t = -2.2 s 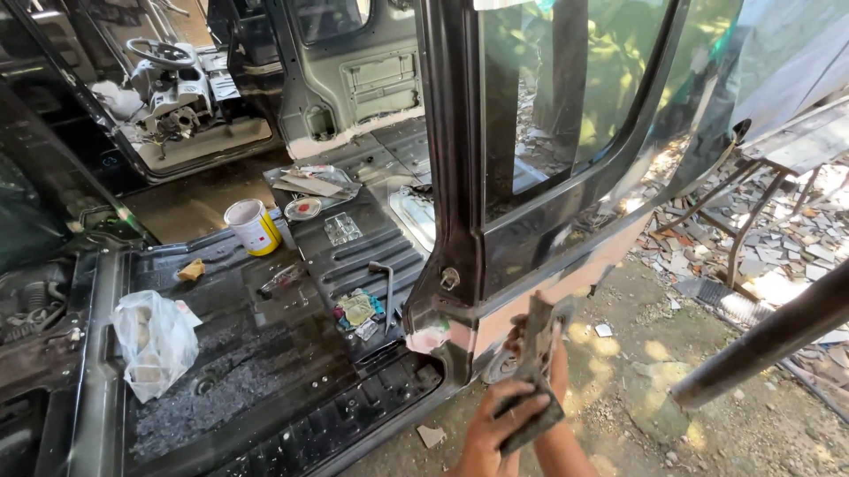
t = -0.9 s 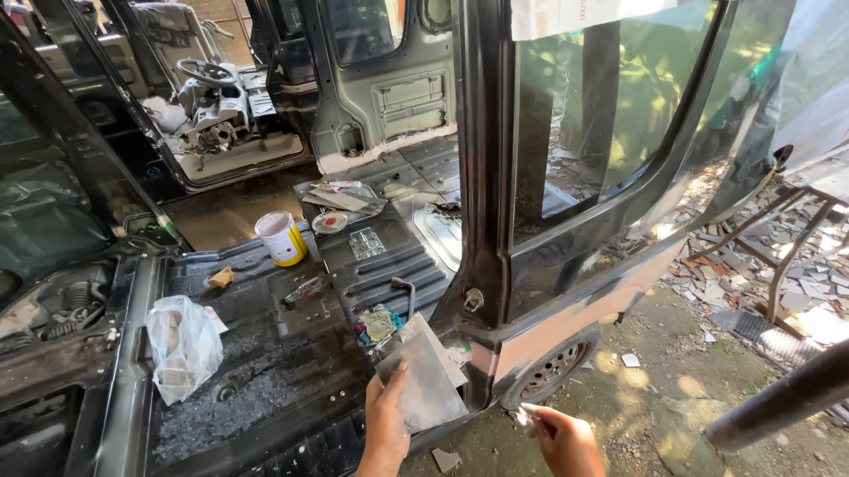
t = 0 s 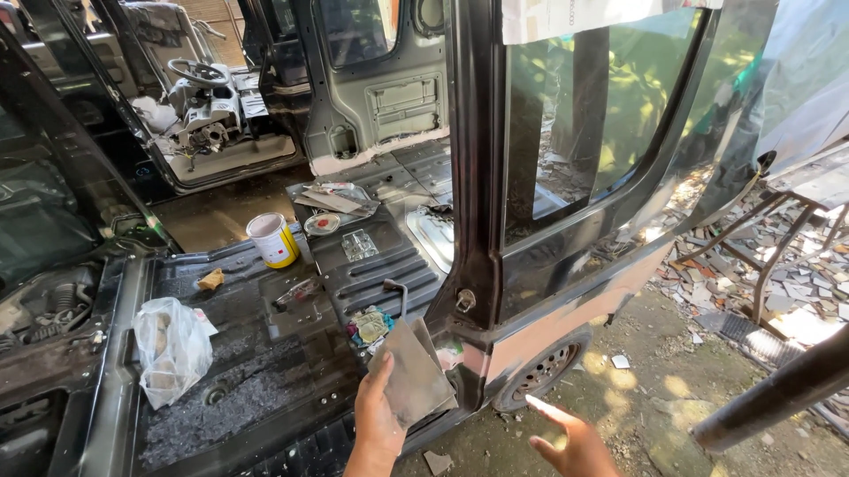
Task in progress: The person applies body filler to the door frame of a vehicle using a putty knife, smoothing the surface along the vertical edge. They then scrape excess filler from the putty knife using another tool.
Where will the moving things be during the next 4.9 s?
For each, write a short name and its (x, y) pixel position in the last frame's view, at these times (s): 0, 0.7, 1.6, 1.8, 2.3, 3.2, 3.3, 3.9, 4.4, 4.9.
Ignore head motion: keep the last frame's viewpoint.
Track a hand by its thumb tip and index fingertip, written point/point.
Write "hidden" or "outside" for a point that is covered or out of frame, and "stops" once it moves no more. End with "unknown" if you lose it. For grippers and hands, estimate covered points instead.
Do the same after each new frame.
plain metal scraper blade: (411, 379) (451, 368) (458, 355) (464, 359) (455, 359) (443, 354) (444, 355) (453, 355) (457, 358) (450, 368)
putty knife with black grip: (423, 339) (470, 327) (468, 315) (473, 313) (465, 318) (447, 315) (448, 316) (459, 317) (467, 321) (468, 315)
left hand: (387, 354)/(404, 343) (435, 353)/(432, 333) (414, 327)/(428, 330) (433, 337)/(438, 336) (418, 338)/(419, 340) (409, 325)/(400, 343) (410, 328)/(403, 340) (419, 335)/(418, 338) (424, 340)/(428, 337) (432, 321)/(434, 337)
right hand: (528, 441)/(530, 399) (597, 358)/(527, 303) (516, 411)/(506, 341) (507, 397)/(509, 326) (474, 406)/(495, 344) (460, 403)/(468, 357) (464, 407)/(475, 361) (472, 401)/(492, 364) (473, 399)/(494, 373) (539, 401)/(523, 392)

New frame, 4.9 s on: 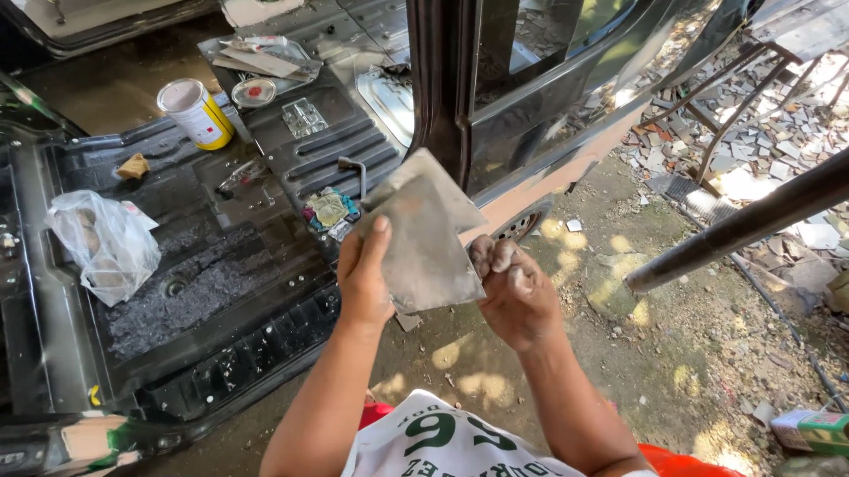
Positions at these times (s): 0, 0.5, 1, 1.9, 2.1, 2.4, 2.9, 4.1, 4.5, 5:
plain metal scraper blade: (422, 250) (449, 259) (456, 265) (446, 262) (442, 261) (440, 263) (442, 263) (434, 252) (361, 235) (300, 255)
putty knife with black grip: (440, 189) (455, 189) (459, 198) (442, 196) (437, 196) (437, 198) (443, 199) (432, 193) (380, 203) (328, 241)
left hand: (398, 199)/(402, 217) (430, 232)/(449, 199) (438, 238)/(457, 213) (417, 238)/(441, 228) (413, 231)/(435, 212) (415, 234)/(438, 214) (417, 234)/(441, 219) (418, 231)/(430, 215) (316, 217)/(346, 194) (256, 249)/(283, 207)
right hand: (516, 275)/(498, 268) (539, 280)/(519, 286) (515, 274)/(481, 265) (503, 289)/(502, 284) (499, 278)/(500, 282) (491, 280)/(493, 284) (503, 280)/(503, 283) (474, 269)/(466, 292) (461, 296)/(448, 277) (439, 257)/(424, 271)

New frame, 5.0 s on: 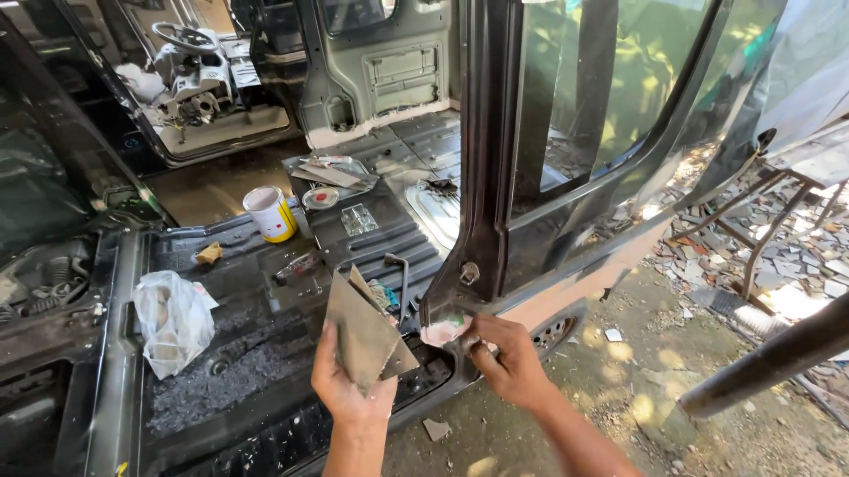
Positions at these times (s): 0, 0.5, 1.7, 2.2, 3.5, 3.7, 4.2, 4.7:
plain metal scraper blade: (359, 333) (420, 353) (432, 350) (433, 354) (429, 361) (429, 359) (409, 357) (390, 349)
putty knife with black grip: (383, 322) (427, 299) (438, 303) (439, 309) (435, 315) (435, 313) (420, 310) (394, 301)
left hand: (328, 324)/(350, 291) (393, 346)/(387, 333) (409, 328)/(409, 326) (411, 332)/(413, 333) (409, 343)/(406, 344) (406, 339)/(403, 339) (384, 340)/(380, 335) (366, 333)/(360, 332)
right hand: (477, 343)/(463, 356) (472, 328)/(455, 323) (479, 330)/(452, 325) (479, 341)/(454, 334) (472, 354)/(451, 348) (462, 364)/(453, 348) (497, 334)/(474, 363) (473, 331)/(483, 324)

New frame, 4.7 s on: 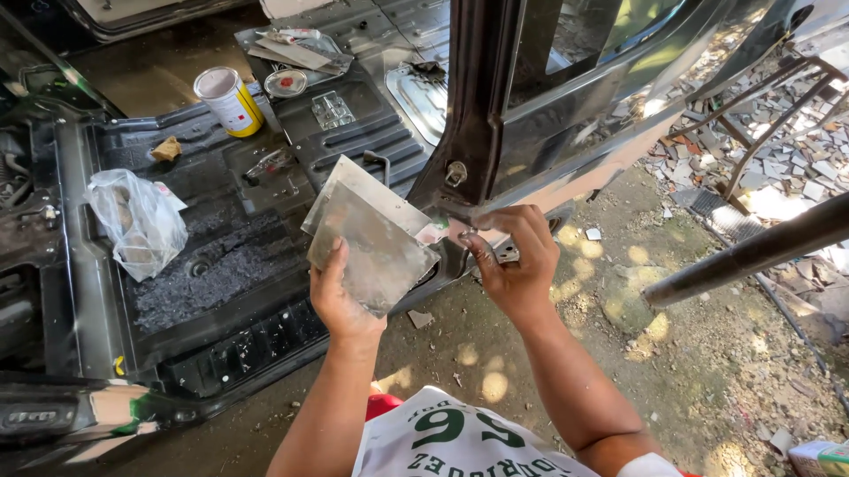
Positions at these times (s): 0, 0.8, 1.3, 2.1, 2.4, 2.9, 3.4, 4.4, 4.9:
plain metal scraper blade: (371, 252) (404, 263) (418, 262) (401, 244) (386, 240) (338, 227) (441, 233) (410, 212) (373, 198)
putty knife with black grip: (374, 199) (375, 197) (386, 204) (358, 197) (348, 182) (299, 170) (454, 169) (468, 209) (428, 288)
left hand: (343, 235)/(336, 234) (373, 251)/(365, 248) (391, 272)/(385, 260) (374, 232)/(363, 227) (369, 227)/(355, 217) (309, 229)/(294, 218) (407, 244)/(411, 206) (399, 209)/(341, 150) (325, 198)/(348, 121)
right hand: (465, 232)/(477, 224) (476, 208)/(503, 175) (480, 202)/(517, 186) (454, 227)/(458, 219) (476, 218)/(473, 228) (452, 258)/(458, 301) (424, 236)/(408, 212) (471, 226)/(458, 203) (452, 281)/(412, 255)

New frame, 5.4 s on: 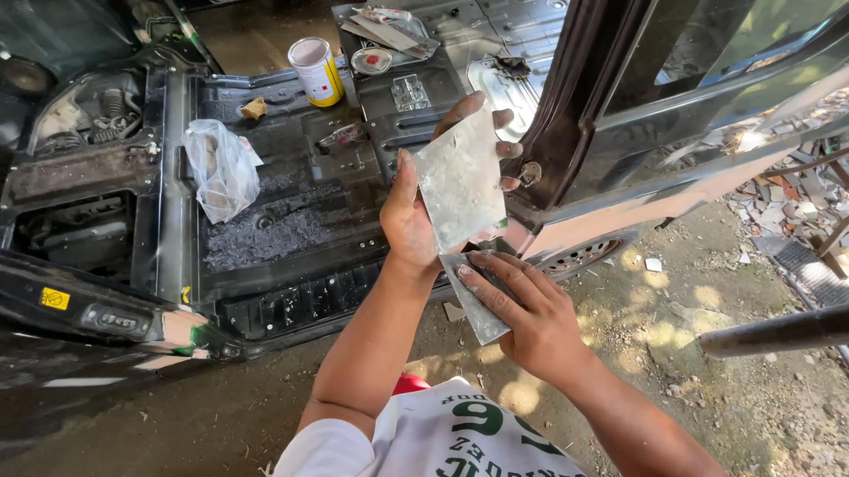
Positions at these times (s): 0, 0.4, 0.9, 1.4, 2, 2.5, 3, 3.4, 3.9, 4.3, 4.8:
plain metal scraper blade: (460, 182) (465, 182) (478, 186) (475, 206) (477, 256) (487, 208) (512, 212) (503, 213) (491, 207) (470, 214) (465, 210)
putty knife with black grip: (475, 297) (476, 298) (490, 309) (487, 325) (479, 334) (484, 304) (512, 276) (526, 242) (492, 266) (472, 281) (472, 288)
left hand: (401, 156)/(473, 99) (399, 159)/(487, 100) (383, 171)/(500, 106) (370, 203)/(501, 130) (372, 266)/(536, 194) (392, 191)/(510, 155) (439, 223)/(547, 176) (458, 216)/(532, 164) (437, 219)/(515, 168) (408, 247)/(507, 162) (420, 254)/(493, 156)
right hand: (515, 296)/(458, 271) (519, 319)/(465, 277) (481, 325)/(478, 280) (480, 331)/(476, 294) (469, 342)/(463, 304) (467, 304)/(477, 268) (525, 283)/(499, 235) (523, 244)/(516, 210) (494, 272)/(485, 221) (468, 285)/(458, 250) (474, 301)/(460, 254)

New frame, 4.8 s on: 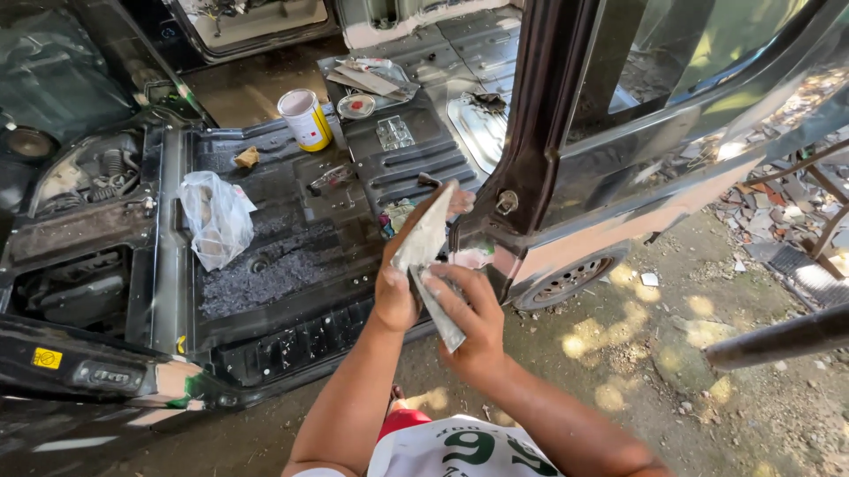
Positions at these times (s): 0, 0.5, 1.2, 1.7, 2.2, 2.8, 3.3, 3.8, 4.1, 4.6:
plain metal scraper blade: (423, 235) (454, 251) (421, 242) (428, 240) (387, 248) (399, 251) (415, 258) (443, 258) (418, 243) (419, 246)
putty knife with black grip: (440, 307) (472, 238) (444, 258) (451, 248) (417, 325) (420, 324) (451, 278) (468, 249) (492, 238) (412, 330)
left hand: (380, 278)/(447, 184) (447, 275)/(459, 207) (420, 267)/(440, 202) (436, 271)/(427, 199) (342, 293)/(416, 197) (347, 282)/(424, 202) (406, 286)/(440, 226) (458, 268)/(459, 225) (404, 224)/(400, 203) (398, 208)/(455, 214)
right hand: (443, 320)/(426, 276) (471, 235)/(465, 199) (449, 256)/(437, 225) (442, 252)/(439, 212) (415, 325)/(397, 293) (428, 322)/(403, 291) (446, 273)/(433, 238) (464, 249)/(458, 215) (494, 240)/(483, 215) (434, 322)/(388, 312)

